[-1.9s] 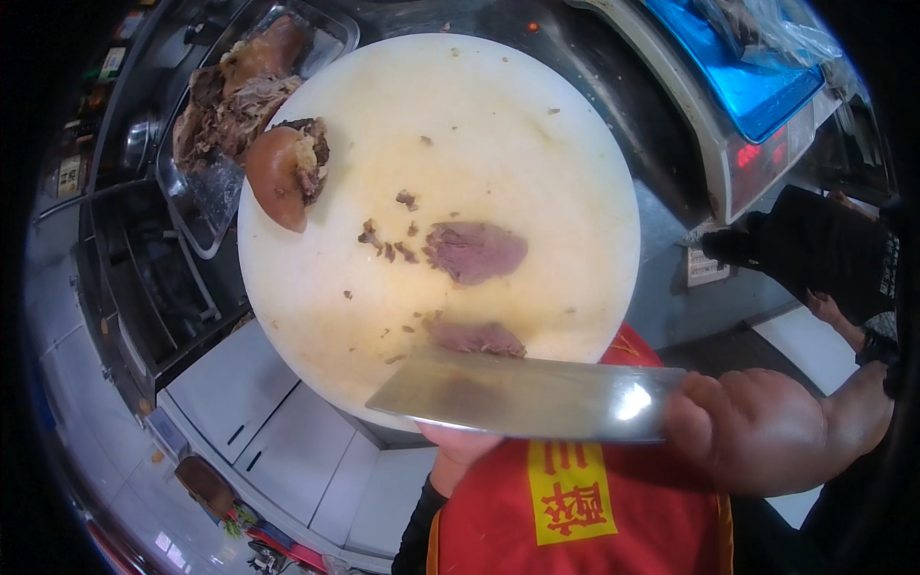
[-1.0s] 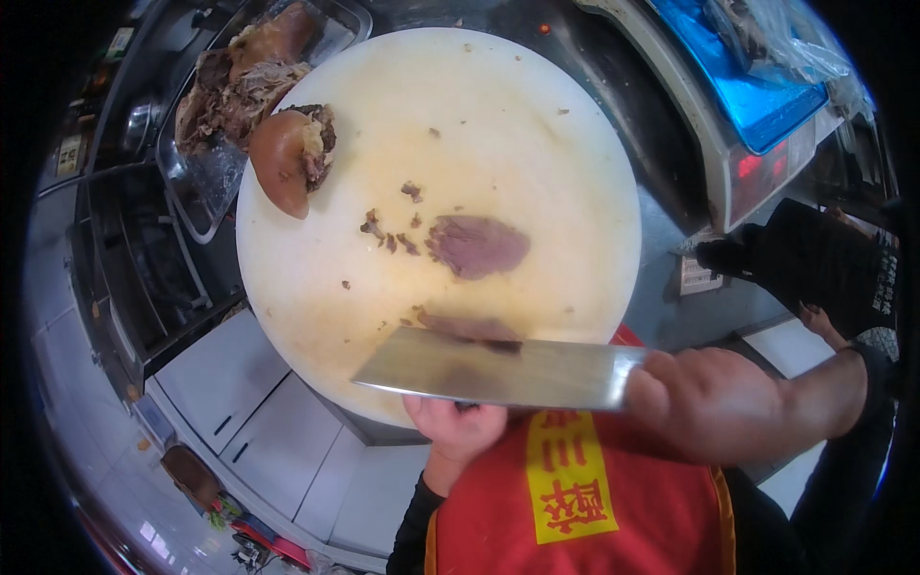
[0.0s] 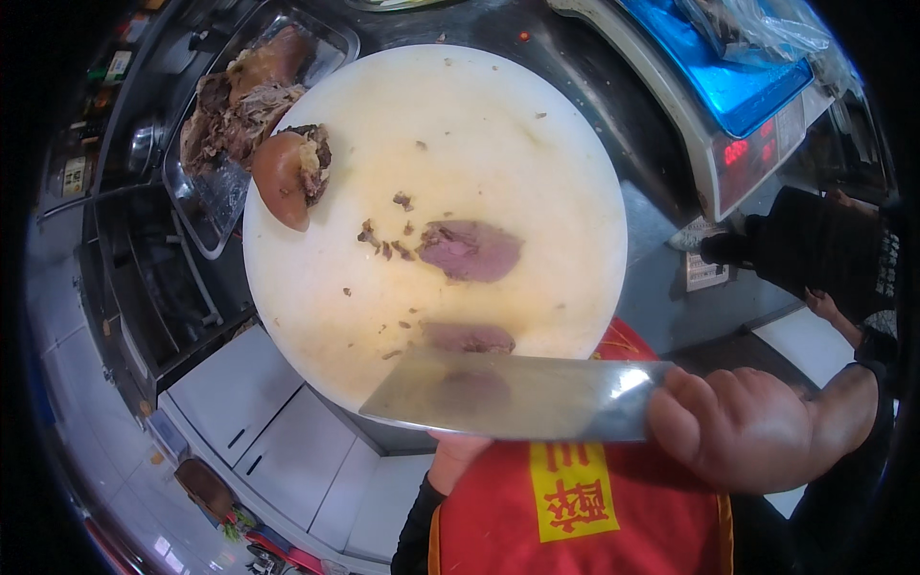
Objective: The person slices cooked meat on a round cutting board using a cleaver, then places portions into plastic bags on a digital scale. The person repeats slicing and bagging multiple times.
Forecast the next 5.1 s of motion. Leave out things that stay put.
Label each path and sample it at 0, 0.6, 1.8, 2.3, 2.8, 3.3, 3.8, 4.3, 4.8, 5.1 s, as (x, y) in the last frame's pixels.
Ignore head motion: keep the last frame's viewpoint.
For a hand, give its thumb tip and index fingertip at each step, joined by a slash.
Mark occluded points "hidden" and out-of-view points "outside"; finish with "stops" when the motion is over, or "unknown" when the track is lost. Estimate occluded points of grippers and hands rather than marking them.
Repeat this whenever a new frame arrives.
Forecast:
steel cleaver: (529, 397) (524, 388) (424, 356) (457, 351) (449, 248) (499, 382) (517, 386) (518, 376) (498, 365) (491, 360)
dark chunk of cooked meat: hidden hidden (446, 392) (430, 377) (462, 356) hidden hidden hidden hidden (453, 399)
left hand: (462, 382)/(476, 334) (470, 384)/(461, 335) (471, 371)/(421, 358) (447, 350)/(405, 346) (473, 351)/(444, 340) (457, 385)/(448, 329) (404, 383)/(444, 330) (453, 380)/(448, 326) (478, 369)/(451, 340) (476, 364)/(449, 342)
right hand: (664, 429)/(670, 408) (652, 419)/(651, 395) (519, 402)/(525, 392) (553, 386)/(543, 376) (624, 310)/(611, 287) (649, 426)/(635, 391) (663, 419)/(654, 387) (664, 418)/(661, 390) (634, 413)/(639, 386) (620, 413)/(623, 382)

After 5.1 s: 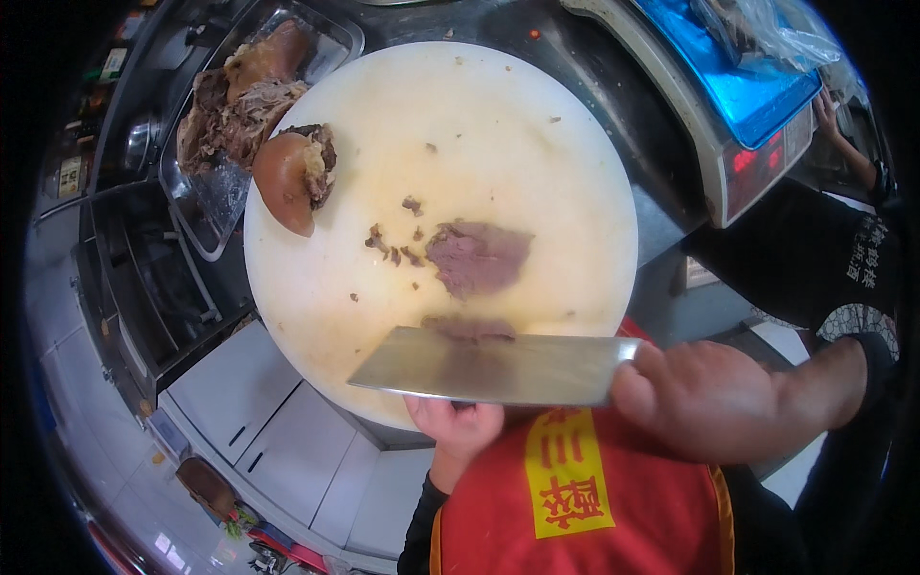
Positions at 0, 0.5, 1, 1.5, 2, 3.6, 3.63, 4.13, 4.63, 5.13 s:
steel cleaver: (503, 368) (431, 348) (518, 388) (503, 382) (521, 366) (498, 384) (496, 383) (506, 374) (423, 349) (505, 376)
right hand: (629, 420)/(632, 391) (561, 384)/(566, 370) (662, 435)/(662, 403) (645, 436)/(648, 407) (650, 408)/(652, 383) (642, 432)/(649, 410) (642, 432)/(648, 410) (629, 416)/(634, 393) (558, 395)/(548, 373) (658, 418)/(657, 390)

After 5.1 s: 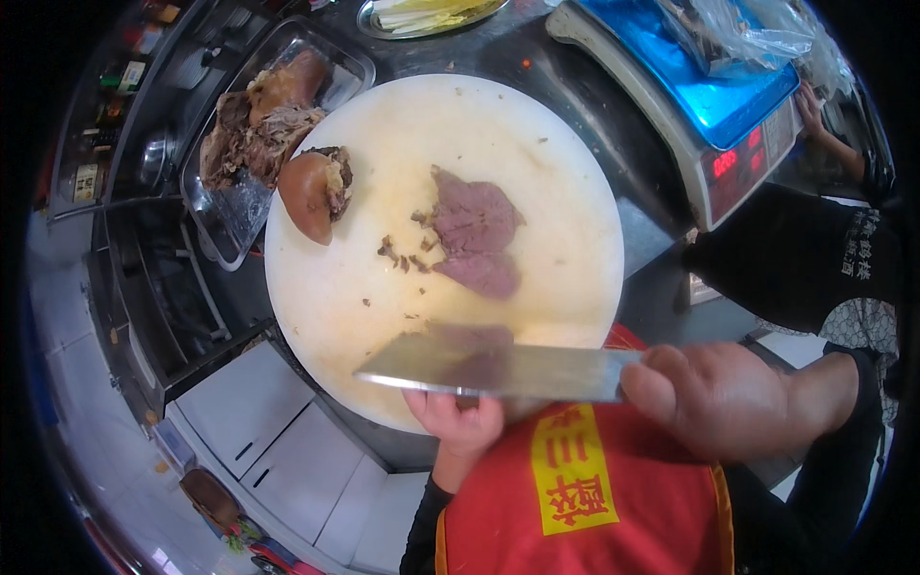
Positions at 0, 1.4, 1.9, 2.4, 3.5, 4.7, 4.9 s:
steel cleaver: (503, 369) (504, 364) (433, 347) (494, 334) (485, 372) (508, 384) (522, 390)
dark chunk of cooked meat: (467, 401) (468, 400) (466, 387) (469, 379) (465, 405) hidden hidden
right hand: (650, 406)/(646, 377) (618, 408)/(618, 382) (566, 385)/(559, 368) (646, 384)/(639, 353) (619, 409)/(617, 393) (650, 424)/(648, 398) (653, 436)/(652, 408)

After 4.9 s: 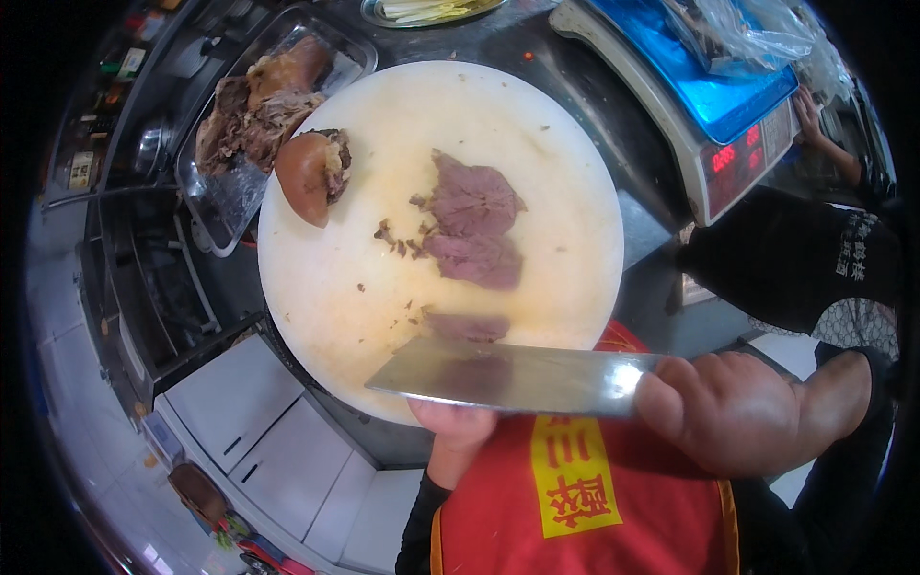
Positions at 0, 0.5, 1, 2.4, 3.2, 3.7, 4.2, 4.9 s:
steel cleaver: (520, 378) (485, 362) (502, 359) (493, 370) (494, 354) (499, 315) (525, 384) (473, 361)
dark chunk of cooked meat: hidden hidden (466, 393) hidden (465, 390) (470, 363) (468, 376) (465, 395)
left hand: (495, 372)/(471, 345) (494, 367)/(461, 338) (480, 363)/(458, 336) (494, 368)/(455, 345) (479, 362)/(460, 338) (477, 360)/(459, 353) (474, 386)/(444, 343) (488, 365)/(459, 342)
right hand: (654, 426)/(653, 397) (617, 410)/(620, 388) (613, 400)/(615, 377) (637, 420)/(634, 390) (612, 391)/(604, 370) (633, 359)/(630, 336) (663, 421)/(660, 391) (614, 400)/(612, 384)

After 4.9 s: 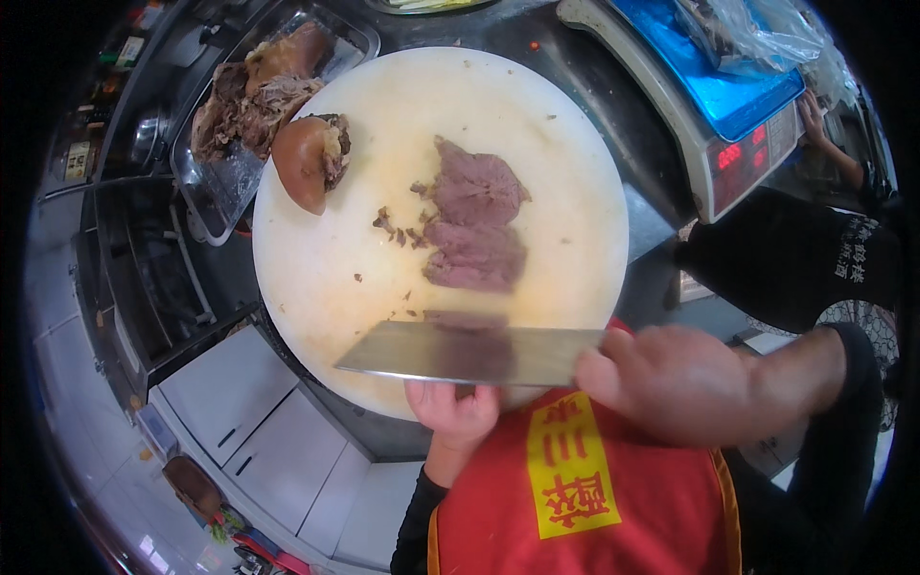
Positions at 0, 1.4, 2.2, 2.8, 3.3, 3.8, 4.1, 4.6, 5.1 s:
steel cleaver: (474, 355) (525, 378) (466, 353) (437, 339) (519, 378) (477, 362) (472, 356) (425, 340) (513, 376)
left hand: (488, 359)/(459, 335) (475, 371)/(452, 334) (479, 361)/(465, 335) (479, 357)/(463, 346) (483, 373)/(452, 339) (495, 365)/(467, 340) (483, 363)/(466, 338) (479, 364)/(465, 346) (489, 367)/(477, 347)
right hand: (619, 397)/(617, 380) (664, 421)/(657, 392) (609, 400)/(602, 371) (569, 376)/(561, 359) (659, 418)/(654, 391) (622, 407)/(620, 384) (612, 406)/(612, 379) (561, 377)/(556, 360) (657, 418)/(653, 390)

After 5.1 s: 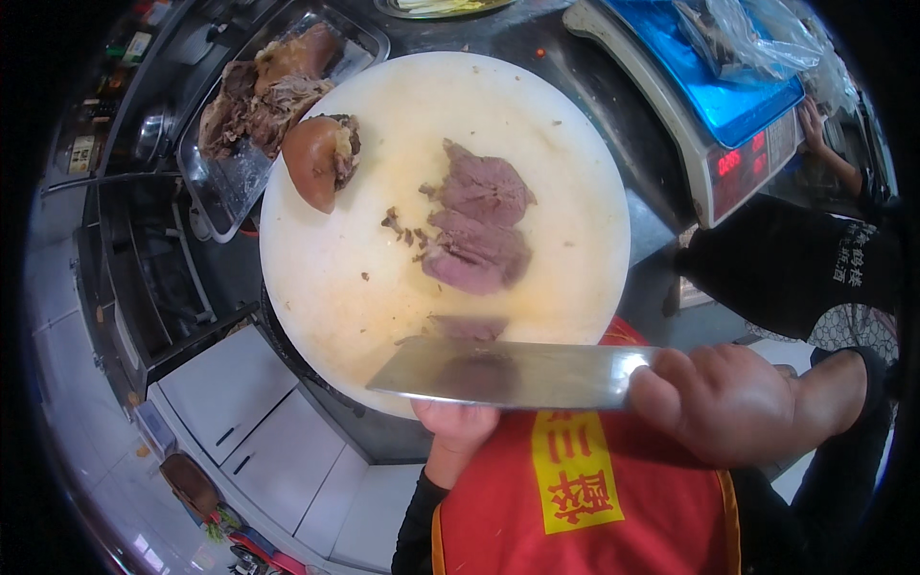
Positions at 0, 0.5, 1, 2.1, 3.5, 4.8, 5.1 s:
steel cleaver: (517, 374) (523, 368) (465, 345) (517, 374) (498, 339) (497, 356) (441, 347)
right hand: (657, 416)/(654, 388) (636, 408)/(638, 383) (598, 385)/(595, 364) (650, 414)/(649, 388) (620, 370)/(617, 348) (622, 392)/(618, 371) (568, 379)/(563, 364)

